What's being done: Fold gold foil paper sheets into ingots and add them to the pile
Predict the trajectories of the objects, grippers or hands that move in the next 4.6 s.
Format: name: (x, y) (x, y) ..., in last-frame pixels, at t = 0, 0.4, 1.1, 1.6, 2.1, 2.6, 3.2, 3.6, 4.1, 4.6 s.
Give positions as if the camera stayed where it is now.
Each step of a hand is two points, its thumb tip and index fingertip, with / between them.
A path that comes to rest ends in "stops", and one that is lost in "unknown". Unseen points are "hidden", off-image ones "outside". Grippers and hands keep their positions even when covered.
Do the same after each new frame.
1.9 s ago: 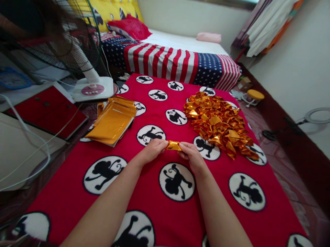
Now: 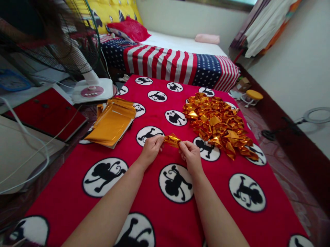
left hand: (164, 137)/(164, 145) (167, 139)/(166, 146) (166, 141)/(167, 138) (169, 142)/(166, 141) (167, 140)/(165, 135) (169, 143)/(166, 143) (168, 144)/(167, 140) (169, 143)/(166, 140) (167, 143)/(163, 146) (165, 141)/(165, 133)
right hand: (180, 142)/(180, 149) (180, 141)/(181, 143) (182, 143)/(181, 140) (181, 144)/(185, 141) (179, 145)/(181, 142) (178, 146)/(182, 143) (178, 147)/(180, 145) stops

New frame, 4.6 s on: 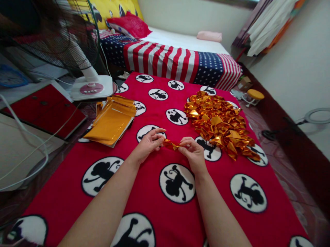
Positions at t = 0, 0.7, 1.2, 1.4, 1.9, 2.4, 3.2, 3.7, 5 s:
folded gold foil ingot: (171, 145) (177, 143) (177, 144) (176, 144) (176, 146) (176, 145) (175, 143) (174, 142) (178, 143)
left hand: (166, 140)/(166, 132) (171, 143)/(171, 139) (169, 142)/(169, 142) (170, 143)/(169, 143) (171, 144)/(170, 145) (171, 144)/(171, 146) (172, 145)/(172, 145) (171, 147)/(173, 147) (174, 144)/(171, 141)
right hand: (179, 147)/(181, 147) (180, 146)/(182, 143) (180, 147)/(183, 140) (180, 146)/(183, 141) (183, 145)/(184, 144) (181, 146)/(182, 152) (181, 146)/(182, 146) (181, 147)/(179, 147) (189, 143)/(187, 142)

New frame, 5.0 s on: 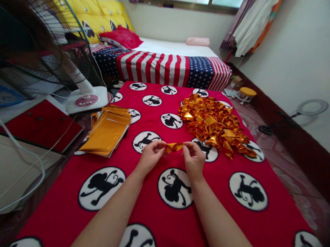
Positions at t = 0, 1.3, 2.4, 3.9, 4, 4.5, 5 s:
folded gold foil ingot: (174, 147) (170, 145) (168, 150) (168, 152) (168, 151) (169, 152) (169, 154)
left hand: (169, 148)/(167, 146) (162, 149)/(168, 139) (162, 148)/(168, 147) (161, 147)/(161, 155) (161, 147)/(160, 156) (163, 150)/(160, 157) (163, 154)/(160, 161)
right hand: (184, 146)/(183, 145) (179, 150)/(176, 152) (176, 150)/(173, 151) (175, 149)/(178, 159) stops

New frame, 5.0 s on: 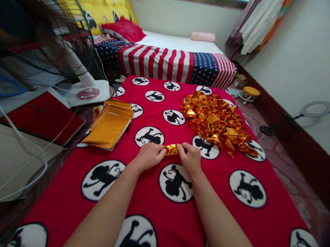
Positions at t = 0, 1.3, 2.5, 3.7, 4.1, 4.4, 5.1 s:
folded gold foil ingot: (171, 150) (175, 142) (195, 135) (250, 160) (244, 158) stops
left hand: (165, 150)/(161, 156) (169, 148)/(170, 141) (158, 136)/(161, 136) (154, 135)/(158, 135) stops
right hand: (178, 144)/(180, 154) (183, 142)/(184, 142) (191, 139)/(191, 142) (258, 162)/(262, 165) (208, 151)/(208, 152) (173, 165)/(171, 161) (224, 166)/(236, 162)

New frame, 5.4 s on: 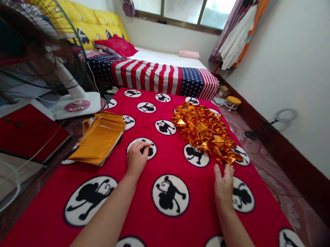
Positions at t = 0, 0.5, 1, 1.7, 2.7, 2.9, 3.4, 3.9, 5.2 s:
gold foil sheet with white back: (96, 143) (96, 143) (96, 143) (86, 131) (161, 161) (163, 162) stops
left hand: (147, 147)/(151, 146) (147, 147)/(151, 146) (124, 153)/(132, 145) (69, 142)/(73, 140) (151, 165)/(166, 157) (153, 168)/(166, 164) stops
right hand: (216, 164)/(227, 162) (204, 166)/(214, 156) (154, 164)/(156, 152) (155, 162)/(156, 154) (169, 157)/(166, 155) (182, 151)/(179, 148) (187, 144)/(186, 142) (185, 142)/(185, 140) (188, 138)/(185, 134)

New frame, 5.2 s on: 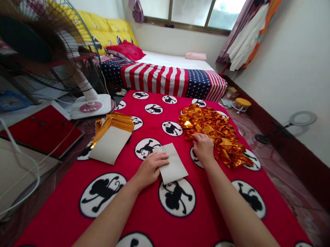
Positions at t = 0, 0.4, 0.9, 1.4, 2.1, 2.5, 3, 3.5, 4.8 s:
gold foil sheet with white back: (170, 163) (170, 160) (165, 159) (164, 158) (169, 153) stops
left hand: (159, 167)/(172, 164) (157, 164)/(169, 161) (163, 164)/(166, 165) (159, 159)/(155, 160) (165, 152)/(157, 142) (165, 152)/(161, 145) (163, 151)/(162, 150) (162, 150)/(162, 151) (161, 150)/(160, 151)
right hand: (194, 140)/(191, 136) (188, 157)/(177, 148) (177, 167)/(173, 170) (172, 156)/(175, 159) (178, 151)/(177, 152) (179, 151)/(177, 155) stops

